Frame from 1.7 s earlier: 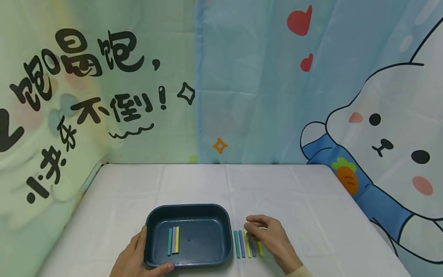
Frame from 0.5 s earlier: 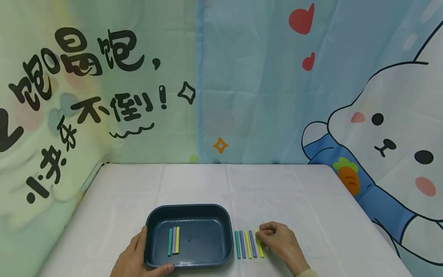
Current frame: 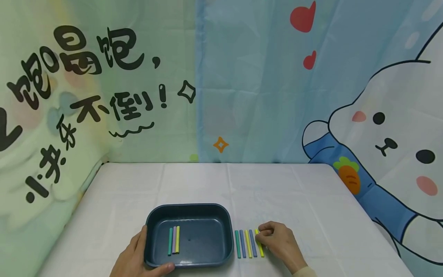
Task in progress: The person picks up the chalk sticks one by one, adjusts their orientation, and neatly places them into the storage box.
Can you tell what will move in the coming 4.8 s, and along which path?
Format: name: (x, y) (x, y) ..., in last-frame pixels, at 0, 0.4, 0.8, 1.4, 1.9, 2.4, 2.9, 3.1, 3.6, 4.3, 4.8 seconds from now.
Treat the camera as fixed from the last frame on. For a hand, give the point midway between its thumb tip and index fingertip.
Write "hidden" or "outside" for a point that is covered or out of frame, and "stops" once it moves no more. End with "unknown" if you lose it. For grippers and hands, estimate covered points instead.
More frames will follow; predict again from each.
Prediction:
bright yellow chalk stick: (260, 243) (260, 243) (258, 239) (238, 227) (215, 227) (202, 226) (195, 226) (192, 226) (186, 228) (181, 235) (181, 236)
right hand: (270, 227) (271, 228) (269, 223) (251, 211) (230, 210) (218, 211) (212, 211) (209, 211) (203, 213) (199, 221) (200, 223)

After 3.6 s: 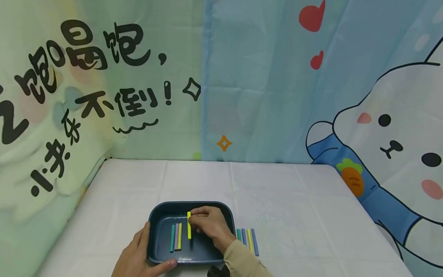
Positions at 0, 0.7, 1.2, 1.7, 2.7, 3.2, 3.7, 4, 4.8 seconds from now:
bright yellow chalk stick: (189, 225) (184, 233) stops
right hand: (206, 211) (201, 219) (203, 221) (202, 220) (215, 211) (231, 205) (251, 204) (260, 210) (268, 225)

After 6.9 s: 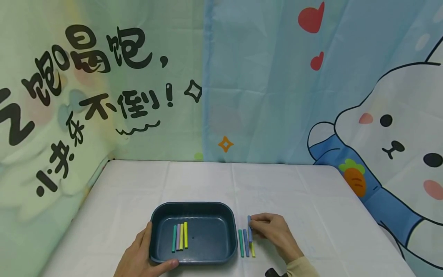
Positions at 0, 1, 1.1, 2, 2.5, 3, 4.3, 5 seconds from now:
blue chalk stick: (250, 229) (215, 217) (211, 216) (193, 228) (189, 233) stops
right hand: (262, 215) (230, 204) (227, 204) (210, 215) (207, 221) (206, 221) (249, 203) (266, 223)

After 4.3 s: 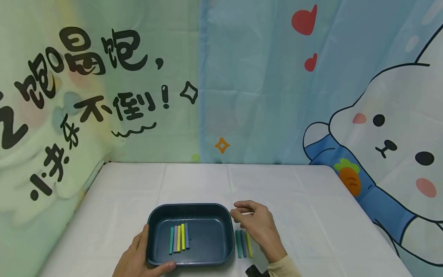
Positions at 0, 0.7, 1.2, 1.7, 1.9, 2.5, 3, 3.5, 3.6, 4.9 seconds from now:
pale yellow chalk stick: (249, 245) (249, 245) (249, 244) (250, 241) (249, 237) (239, 223) (219, 217) (200, 221) (199, 221) (191, 237)
right hand: (246, 203) (263, 223) (261, 229) (263, 226) (262, 222) (252, 208) (234, 202) (216, 205) (215, 206) (207, 223)

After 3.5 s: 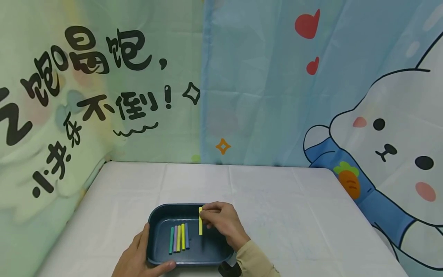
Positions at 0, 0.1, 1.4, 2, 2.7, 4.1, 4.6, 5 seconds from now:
pale yellow chalk stick: (201, 221) (199, 222) (191, 237) stops
blue chalk stick: (244, 244) (244, 244) (244, 244) (244, 244) (244, 244) (244, 245) (245, 240) (241, 226)
right hand: (217, 206) (216, 207) (207, 223) (209, 218) (232, 206) (257, 228) (257, 221) (254, 210)

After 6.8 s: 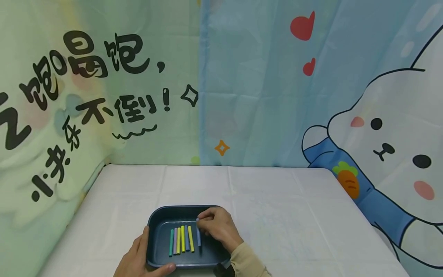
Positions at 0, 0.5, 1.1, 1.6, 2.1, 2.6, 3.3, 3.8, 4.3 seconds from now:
right hand: (214, 216) (213, 220) (210, 221) (209, 220) (211, 216) (226, 209) (249, 213) (251, 221) (251, 228)

